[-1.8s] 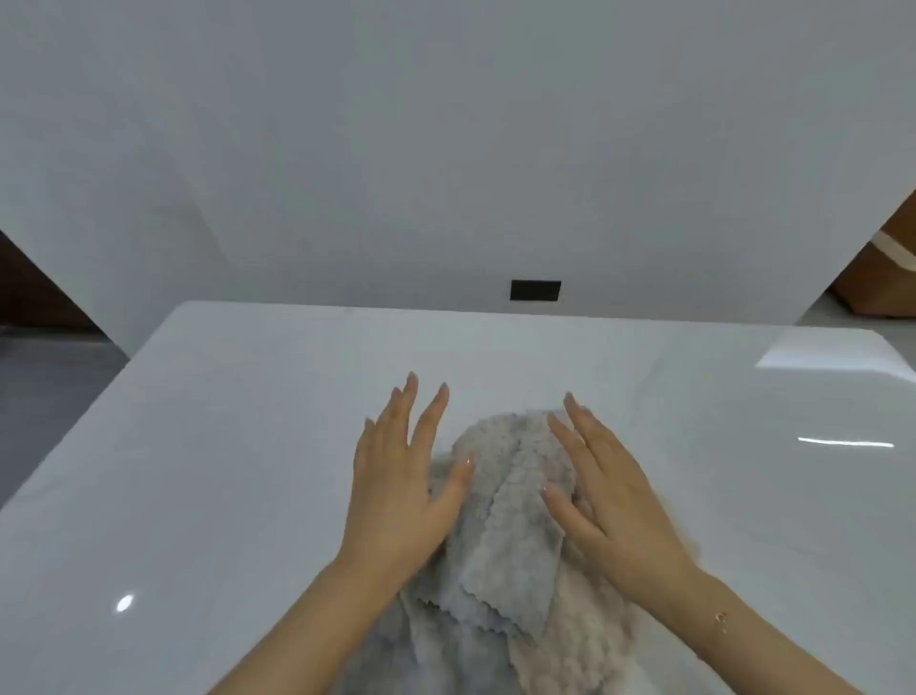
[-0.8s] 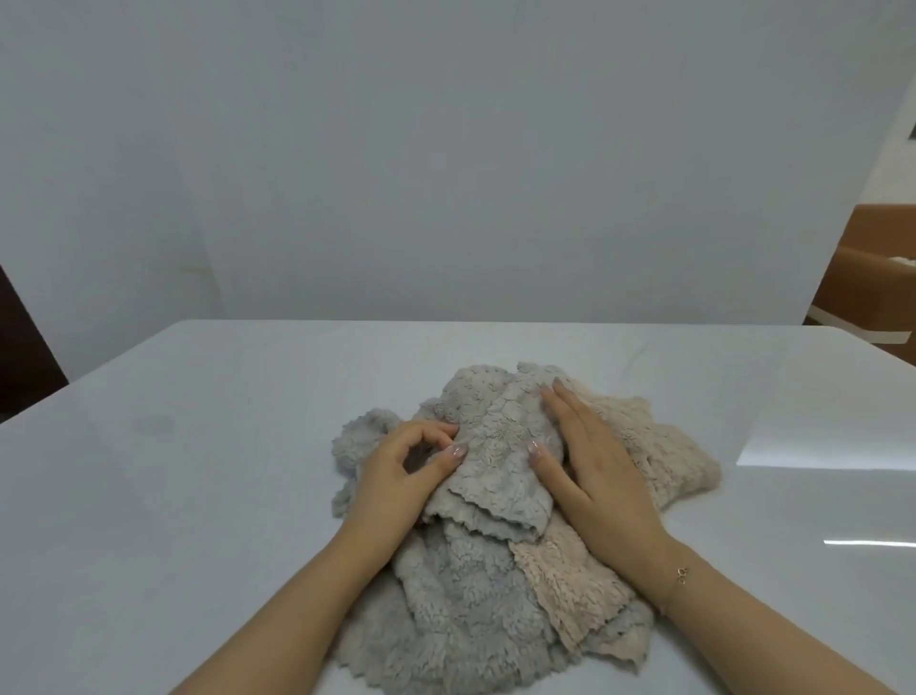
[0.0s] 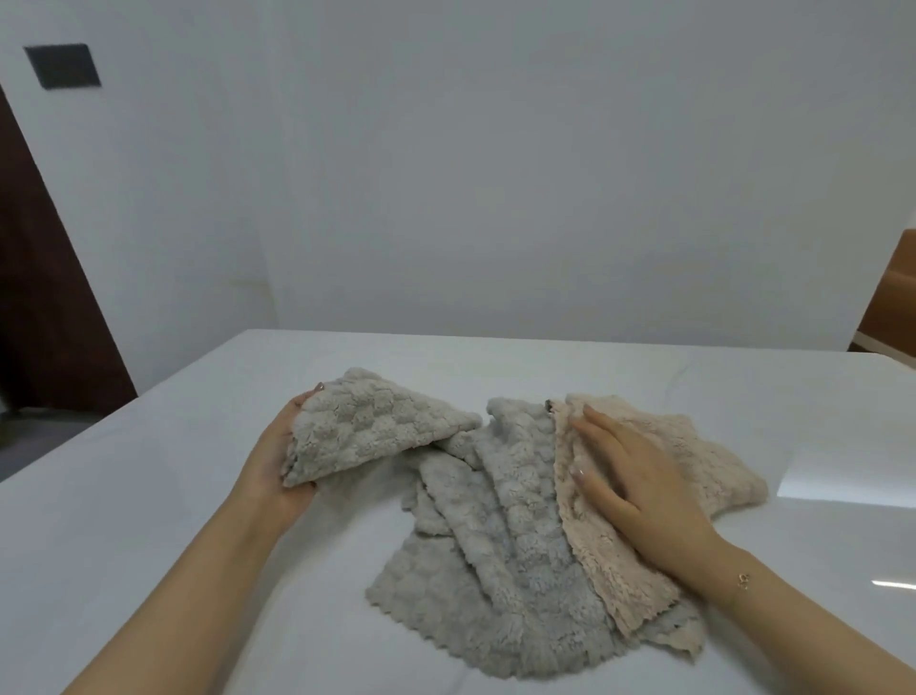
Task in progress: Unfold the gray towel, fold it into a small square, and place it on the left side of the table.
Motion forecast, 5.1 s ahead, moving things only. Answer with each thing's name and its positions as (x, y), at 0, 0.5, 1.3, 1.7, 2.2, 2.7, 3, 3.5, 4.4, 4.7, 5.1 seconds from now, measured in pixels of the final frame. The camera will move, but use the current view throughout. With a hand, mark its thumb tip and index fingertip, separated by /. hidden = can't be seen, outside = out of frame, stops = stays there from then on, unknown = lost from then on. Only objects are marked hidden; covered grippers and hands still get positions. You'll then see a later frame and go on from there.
gray checkered towel: (372, 423) (354, 459) (428, 460) (423, 469) (376, 463) (376, 445) (375, 452) (384, 444) (361, 352) (344, 243) (343, 414)
gray scalloped towel: (487, 559) (472, 564) (597, 496) (599, 494) (592, 498) stops
pile of beige and gray towels: (644, 502) (634, 503) (751, 466) (761, 469) (715, 464) stops
left hand: (325, 391)/(354, 383) (302, 425)/(296, 415) (418, 496)/(432, 469) (413, 502)/(428, 489) (340, 463)/(342, 441) (321, 442)/(314, 444) (285, 413)/(305, 400) (269, 393)/(286, 384) (231, 241)/(239, 256) (204, 160)/(206, 170) (193, 390)/(205, 402)
right hand: (578, 470)/(569, 416) (419, 469)/(444, 417) (582, 422)/(590, 420) (584, 415)/(590, 405) (413, 473)/(408, 448) (436, 436)/(460, 436) (449, 372)/(439, 370) (473, 343)/(459, 362) (445, 223)/(445, 235) (450, 152)/(449, 161) (477, 390)/(484, 408)

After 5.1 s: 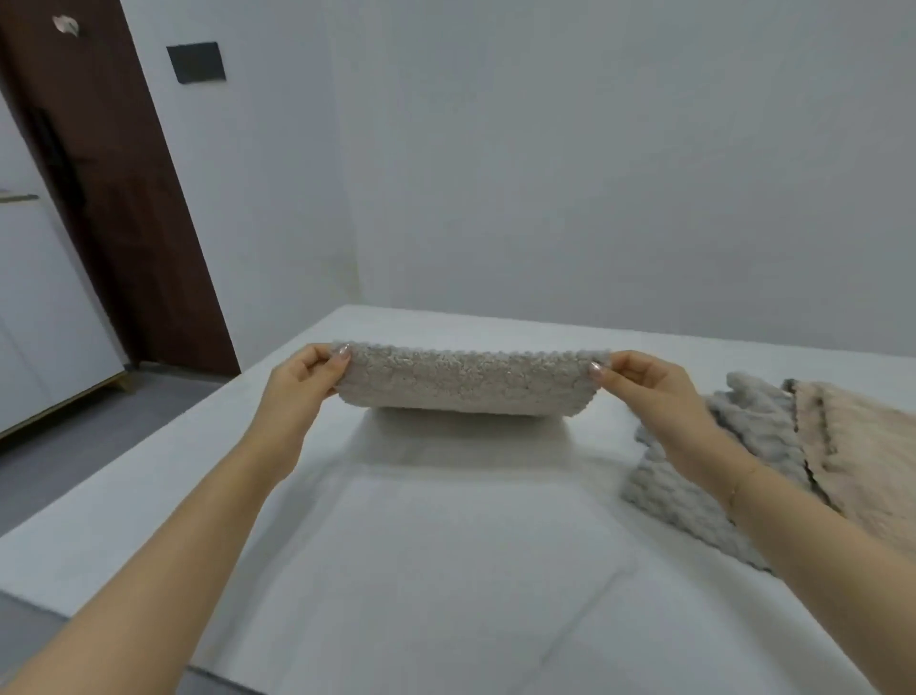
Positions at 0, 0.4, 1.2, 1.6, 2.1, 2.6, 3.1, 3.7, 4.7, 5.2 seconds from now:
gray checkered towel: (467, 381) (464, 462) (470, 513) (466, 503) (467, 497) (468, 495) (468, 495) (468, 495) (455, 497) (458, 497)
left hand: (347, 351)/(356, 362) (339, 471)/(334, 491) (353, 447)/(353, 465) (358, 448)/(355, 461) (360, 440)/(349, 457) (341, 424)/(336, 434) (452, 476)/(450, 435) (419, 468)/(404, 435) (521, 517)/(523, 533) (501, 524)/(544, 482)
right hand: (591, 369)/(595, 386) (585, 473)/(600, 495) (580, 448)/(597, 463) (562, 440)/(568, 459) (560, 437)/(569, 452) (570, 427)/(579, 421) (479, 487)/(486, 438) (535, 480)/(544, 434) (604, 489)/(558, 457) (570, 497)/(563, 480)

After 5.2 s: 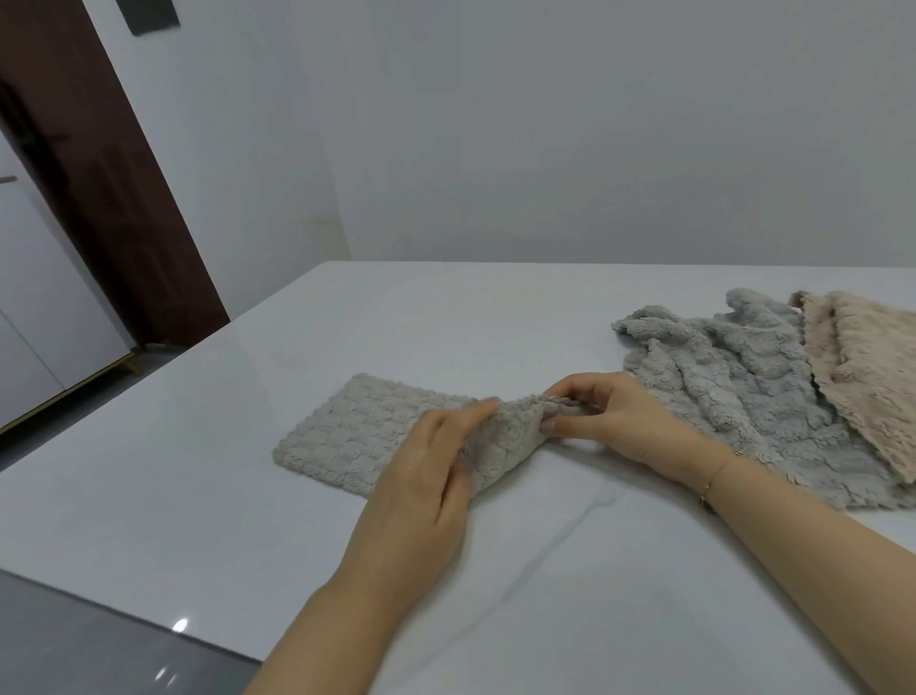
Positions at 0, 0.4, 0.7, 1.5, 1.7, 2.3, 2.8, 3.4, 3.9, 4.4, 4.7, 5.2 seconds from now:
gray checkered towel: (415, 433) (416, 435) (437, 449) (414, 439) (408, 435) (412, 442) (420, 441) (422, 442) (418, 448) (418, 449) (388, 455) (383, 453)
left hand: (461, 457)/(502, 407) (512, 462)/(507, 400) (468, 457)/(455, 448) (346, 421)/(338, 410) (337, 424)/(329, 410) (323, 419)/(319, 422) (398, 382)/(417, 368) (431, 419)/(447, 390) (431, 422)/(450, 394) (373, 436)/(389, 423) (373, 510)/(343, 511) (404, 487)/(371, 478)
right hand: (544, 430)/(537, 412) (538, 429)/(537, 415) (565, 446)/(565, 438) (416, 370)/(426, 386) (427, 391)/(423, 369) (432, 401)/(423, 381) (481, 386)/(475, 360) (468, 401)/(462, 412) (466, 440)/(504, 449) (478, 416)/(511, 417) (407, 420)/(385, 411) (396, 446)/(373, 411)

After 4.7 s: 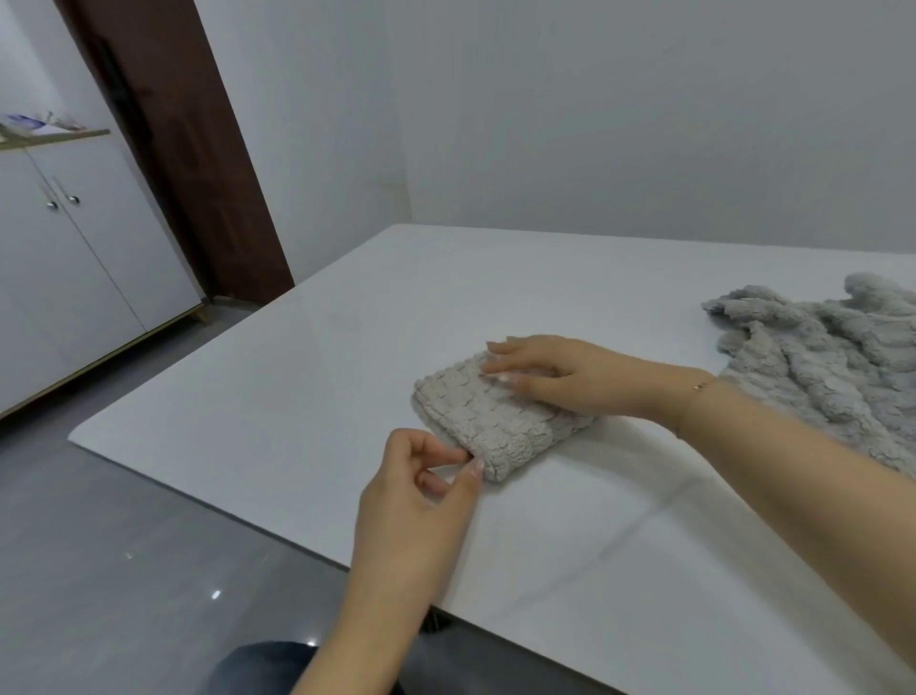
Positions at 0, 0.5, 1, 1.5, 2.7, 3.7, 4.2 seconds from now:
gray checkered towel: (498, 410) (488, 408) (496, 410) (518, 413) (503, 411) (363, 298) (354, 298)
left hand: (478, 460)/(451, 458) (509, 442)/(477, 431) (518, 437)/(522, 418) (487, 397)/(493, 412) (472, 402)/(434, 428) (336, 277)/(337, 275) (337, 277)/(331, 278)
right hand: (504, 380)/(479, 370) (487, 405)/(461, 370) (495, 400)/(466, 368) (557, 361)/(529, 344) (512, 389)/(532, 378) (392, 282)/(419, 254) (386, 292)/(403, 268)

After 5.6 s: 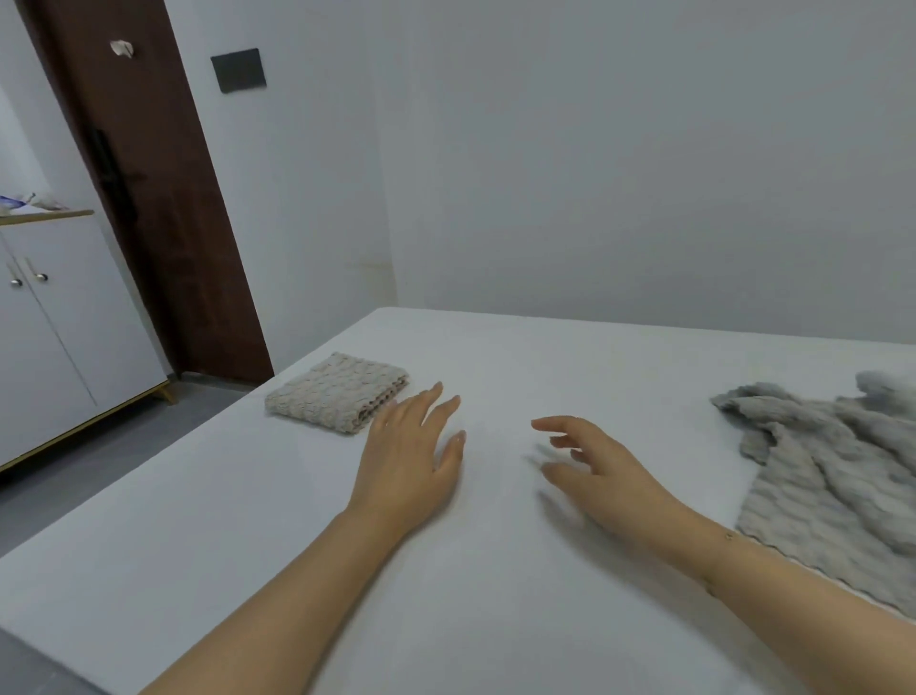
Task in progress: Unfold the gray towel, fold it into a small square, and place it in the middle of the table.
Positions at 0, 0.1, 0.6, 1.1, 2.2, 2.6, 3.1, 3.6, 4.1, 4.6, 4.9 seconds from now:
gray scalloped towel: (833, 480) (833, 480) outside outside (680, 472) (665, 449) (666, 465) (635, 483) (661, 526) (605, 507) (594, 509)
left hand: (460, 434)/(460, 396) (502, 445)/(497, 406) (742, 468)/(708, 432) (811, 512)/(786, 513) (709, 454)/(699, 454) (762, 542)/(749, 523) (641, 458)/(618, 475) (534, 447)/(535, 463) (521, 483)/(521, 488) (490, 440)/(488, 456) (481, 450)/(479, 448)
right hand: (544, 460)/(527, 421) (594, 448)/(578, 409) (799, 403)/(777, 384) (823, 425)/(799, 407) (749, 447)/(719, 427) (838, 489)/(781, 444) (778, 504)/(756, 460) (778, 520)/(833, 494) (859, 555)/(839, 537) (689, 453)/(710, 464) (688, 449)/(715, 462)

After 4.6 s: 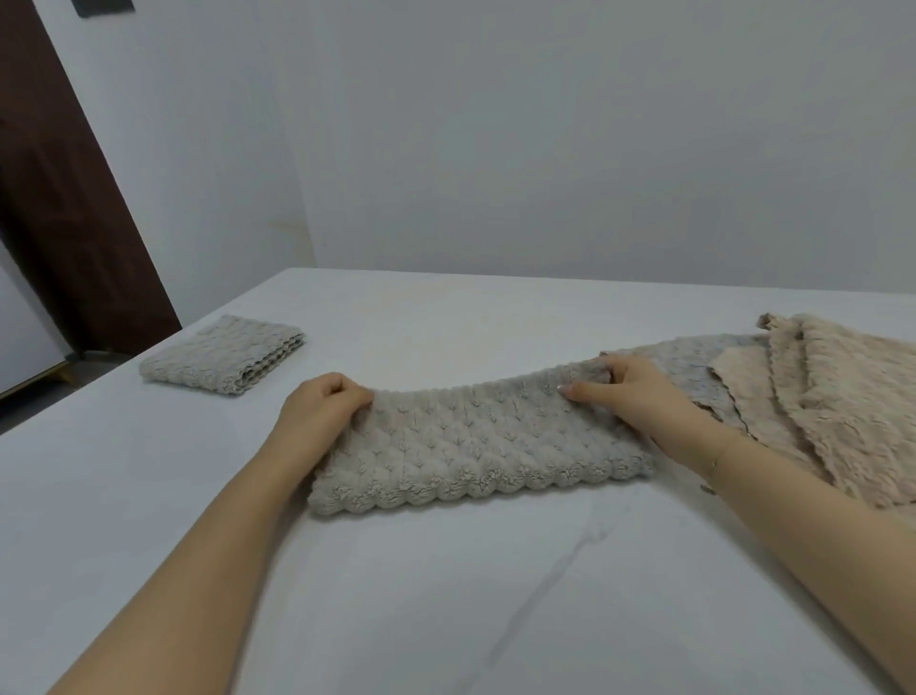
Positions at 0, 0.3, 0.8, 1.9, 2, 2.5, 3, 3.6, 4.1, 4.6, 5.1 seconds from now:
gray scalloped towel: (479, 444) (474, 447) (479, 438) (477, 436) (477, 436) (477, 436) (464, 444) (459, 453) (477, 445) stops
left hand: (372, 389)/(370, 406) (365, 400)/(363, 399) (368, 386)/(349, 410) (428, 392)/(424, 382) (456, 416)/(450, 387) (414, 417)/(400, 380) (379, 400)/(382, 399) (395, 455)/(378, 415) (398, 441)/(375, 439) (393, 445)/(369, 448) (390, 447)/(367, 452)
right hand: (557, 389)/(577, 398) (561, 386)/(587, 398) (565, 376)/(590, 390) (526, 389)/(523, 364) (492, 417)/(495, 379) (536, 414)/(552, 372) (538, 415)/(538, 398) (507, 413)/(484, 373) (501, 339)/(518, 349) (489, 337)/(503, 343) (495, 323)/(496, 313)

